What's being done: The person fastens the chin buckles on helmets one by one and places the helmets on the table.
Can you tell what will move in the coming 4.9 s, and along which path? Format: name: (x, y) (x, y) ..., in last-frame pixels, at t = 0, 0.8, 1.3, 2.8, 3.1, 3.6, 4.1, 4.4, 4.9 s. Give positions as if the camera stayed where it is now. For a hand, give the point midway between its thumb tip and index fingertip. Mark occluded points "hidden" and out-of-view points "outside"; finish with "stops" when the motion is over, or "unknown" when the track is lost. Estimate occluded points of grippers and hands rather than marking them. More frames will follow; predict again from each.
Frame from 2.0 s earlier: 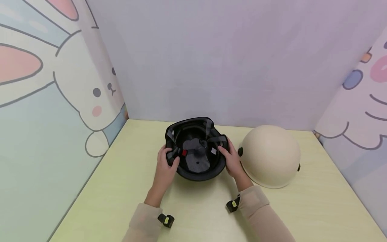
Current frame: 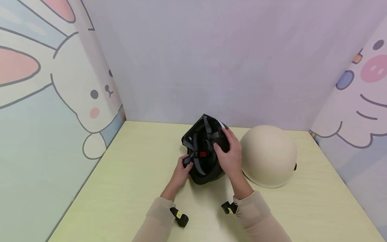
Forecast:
black helmet: (206, 149) (208, 148) (208, 148) (213, 149) (214, 148) (208, 148) (203, 149) (200, 151) (198, 152)
left hand: (190, 160) (189, 159) (188, 153) (214, 132) (208, 130) (194, 130) (183, 133) (179, 136) (183, 136)
right hand: (219, 136) (233, 135) (233, 137) (232, 136) (234, 135) (234, 136) (227, 137) (222, 137) (219, 137)

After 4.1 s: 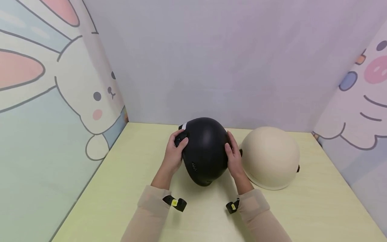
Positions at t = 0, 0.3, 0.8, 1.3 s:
black helmet: (204, 151) (202, 152) (200, 153) (196, 155)
right hand: (228, 139) (223, 138) (220, 139) (216, 141)

